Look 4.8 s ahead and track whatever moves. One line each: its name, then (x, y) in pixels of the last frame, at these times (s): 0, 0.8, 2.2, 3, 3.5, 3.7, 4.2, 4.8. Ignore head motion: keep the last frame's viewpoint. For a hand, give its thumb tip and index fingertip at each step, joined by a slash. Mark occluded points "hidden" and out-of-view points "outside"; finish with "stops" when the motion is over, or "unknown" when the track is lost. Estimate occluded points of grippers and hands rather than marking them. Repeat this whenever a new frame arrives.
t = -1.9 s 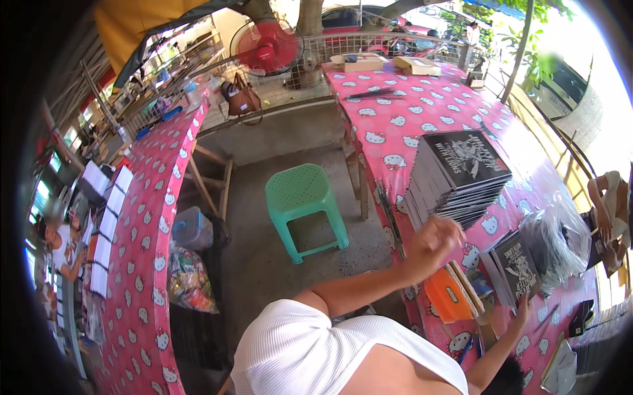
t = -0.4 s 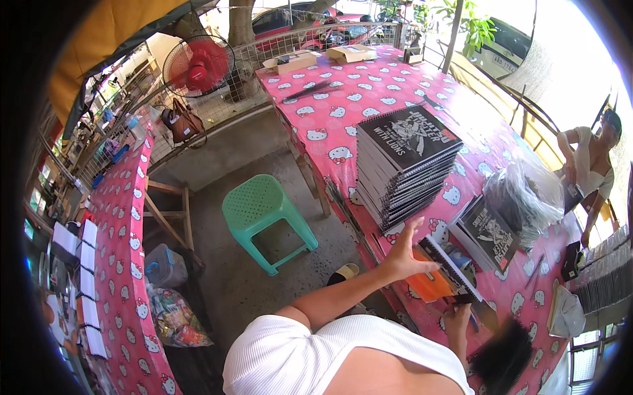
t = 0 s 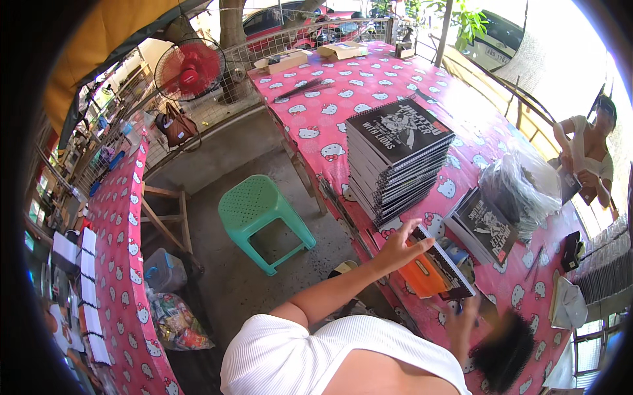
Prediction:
left hand: (430, 244)/(420, 218) (433, 237)/(421, 211) (463, 296)/(463, 288) (460, 288)/(463, 282) (457, 283)/(456, 280) (455, 283)/(454, 281) (454, 282)/(460, 273) (447, 280)/(449, 271)
right hand: (455, 301)/(473, 287) (527, 336)/(534, 335) (468, 302)/(472, 294) (467, 295)/(470, 289) (466, 291)/(475, 286) (464, 290)/(473, 286) (459, 291)/(468, 287) (455, 302)/(464, 292)

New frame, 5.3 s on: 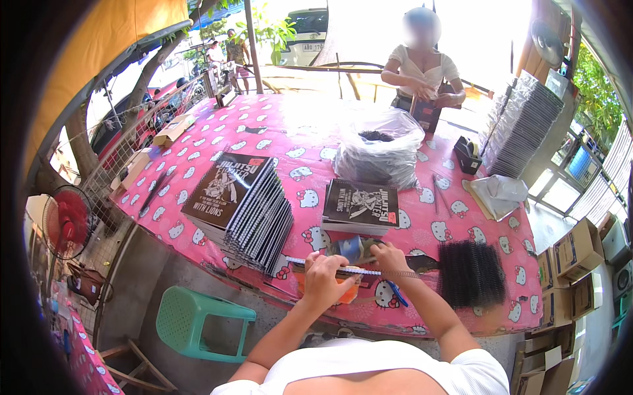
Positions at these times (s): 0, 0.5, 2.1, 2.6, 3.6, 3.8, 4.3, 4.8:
black jiu-jitsu notebook: (334, 271) (335, 269) (336, 271) (337, 271) (354, 268) (351, 262) (344, 287) (329, 267)
blue-strapped slipper: (356, 250) (359, 246) (331, 240) (342, 249) stops
black spiral binding coil: (381, 274) (382, 272) (338, 264) (338, 263) (361, 256) (369, 247) (363, 286) (340, 242)
left hand: (356, 274)/(345, 268) (358, 273)/(345, 268) (292, 256)/(292, 249) (298, 256)/(299, 251) (337, 249)/(338, 241) (331, 240)/(335, 231) (345, 240)/(346, 239) (388, 256)/(379, 250)
right hand: (376, 259)/(375, 248) (371, 262)/(374, 246) (343, 248)/(334, 230) (355, 253)/(361, 234) (342, 252)/(349, 243) (342, 243)/(345, 233) (359, 236)/(352, 234) (393, 254)/(394, 252)

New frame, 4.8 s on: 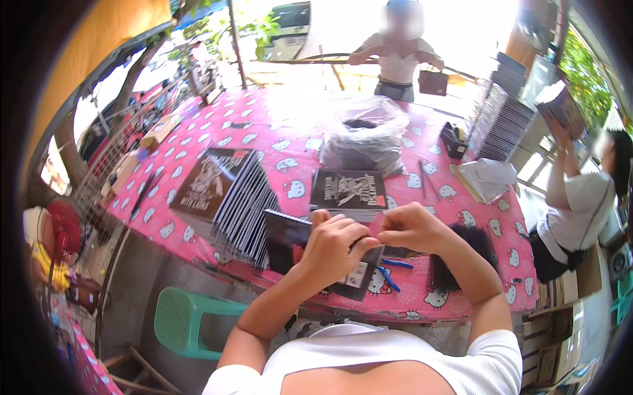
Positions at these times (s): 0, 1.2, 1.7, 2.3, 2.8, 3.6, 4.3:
black jiu-jitsu notebook: (316, 253) (218, 178) stops
black spiral binding coil: (326, 227) (245, 188) (237, 183) stops
left hand: (376, 240)/(366, 234) (172, 188)/(174, 192) (212, 265)/(244, 234) outside/(318, 361) (334, 389)/(332, 343) (354, 378)/(366, 331) (407, 310)/(410, 268)
right hand: (381, 238)/(382, 236) (249, 135)/(253, 143) (336, 180)/(341, 175) (382, 232)/(387, 231) stops

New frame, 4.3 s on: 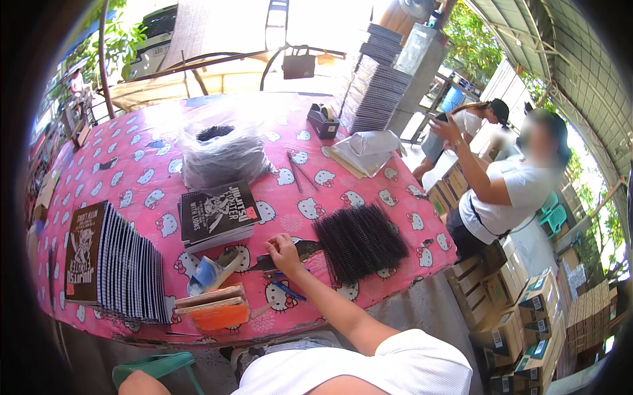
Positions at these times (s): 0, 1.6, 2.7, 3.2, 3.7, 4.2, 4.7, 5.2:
black jiu-jitsu notebook: (220, 211) (213, 213) (202, 304) (201, 303) (205, 298) (202, 297) (205, 295) (199, 297)
black spiral binding coil: hidden hidden hidden hidden (326, 224) (258, 276) (253, 276) (238, 284)
right hand: (266, 243)/(270, 241) (247, 203)/(255, 206) (257, 306)/(251, 278) (335, 225)/(340, 218) (323, 224)/(326, 216) (266, 276)/(260, 268) (265, 274)/(258, 270) (246, 284)/(242, 276)

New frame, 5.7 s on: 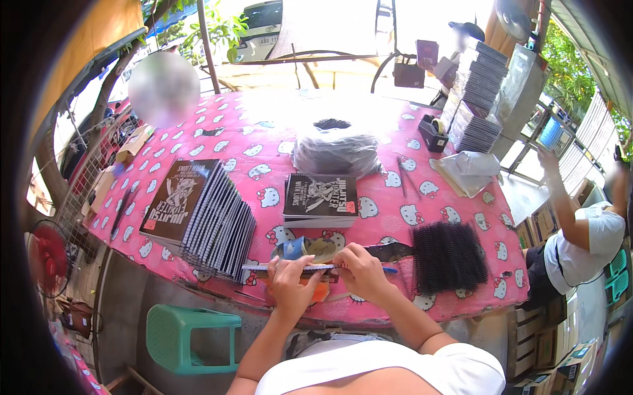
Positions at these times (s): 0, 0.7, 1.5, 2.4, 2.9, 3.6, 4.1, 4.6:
black jiu-jitsu notebook: (292, 270) (289, 272) (296, 268) (312, 266) (305, 269) (302, 266) (292, 266) (296, 268)
blue-strapped slipper: (306, 249) (306, 249) (374, 243) (298, 243) (284, 234) (298, 253) stops
black spiral binding coil: (328, 265) (326, 267) (331, 262) (318, 255) (305, 260) (298, 255) (283, 256) (292, 260)
left hand: (319, 271)/(312, 261) (319, 272)/(312, 270) (325, 271)/(309, 263) (290, 268)/(273, 257) (267, 263)/(252, 250) (266, 262)/(262, 254) (272, 263)/(263, 249) (269, 267)/(263, 252)
right hand: (333, 271)/(336, 257) (330, 268)/(334, 263) (354, 252)/(353, 226) (322, 250)/(308, 226) (296, 242)/(285, 221) (290, 237)/(298, 194) (275, 263)/(276, 248) (283, 270)/(284, 252)

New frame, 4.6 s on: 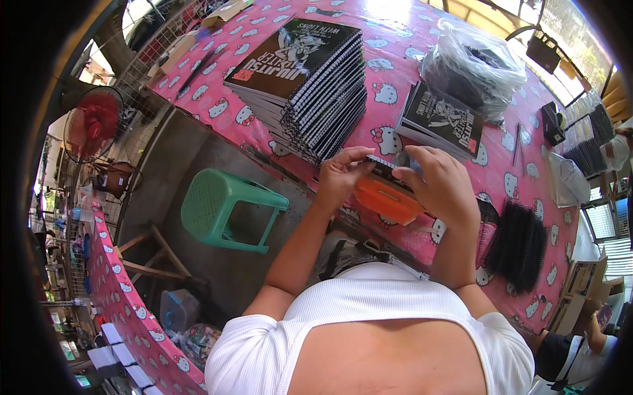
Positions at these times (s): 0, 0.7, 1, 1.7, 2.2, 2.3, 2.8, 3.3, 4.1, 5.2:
black jiu-jitsu notebook: (396, 178) (417, 181) (387, 157) (388, 175) (287, 55) (286, 54) (298, 48) stops
black jiu-jitsu notebook: (445, 119) (445, 119) (445, 119) (445, 119) (445, 119) (445, 119) (483, 133) (433, 174) (425, 195) (405, 185)
blue-handled pliers: (457, 227) (457, 227) (453, 227) (419, 241) (452, 241) stops
black spiral binding coil: (393, 168) (426, 175) (430, 174) (422, 190) (321, 63) (320, 62) (334, 57) stops
black spiral binding coil: hidden hidden hidden hidden hidden hidden hidden hidden (467, 195) (432, 196)
left hand: (370, 165)/(370, 147) (398, 158)/(391, 146) (411, 215)/(413, 209) (403, 205)/(407, 199) (231, 55)/(220, 68) (229, 57)/(221, 66) (250, 78)/(203, 72) (382, 167)/(380, 145) (413, 195)/(407, 153) (435, 200)/(431, 191)
right hand: (394, 176)/(401, 157) (471, 212)/(487, 200) (445, 230)/(460, 216) (427, 238)/(413, 233) (455, 197)/(468, 187) (479, 153)/(489, 151) (500, 156)/(506, 154) (431, 206)/(438, 193) (472, 199)/(482, 202) (447, 193)/(445, 186)

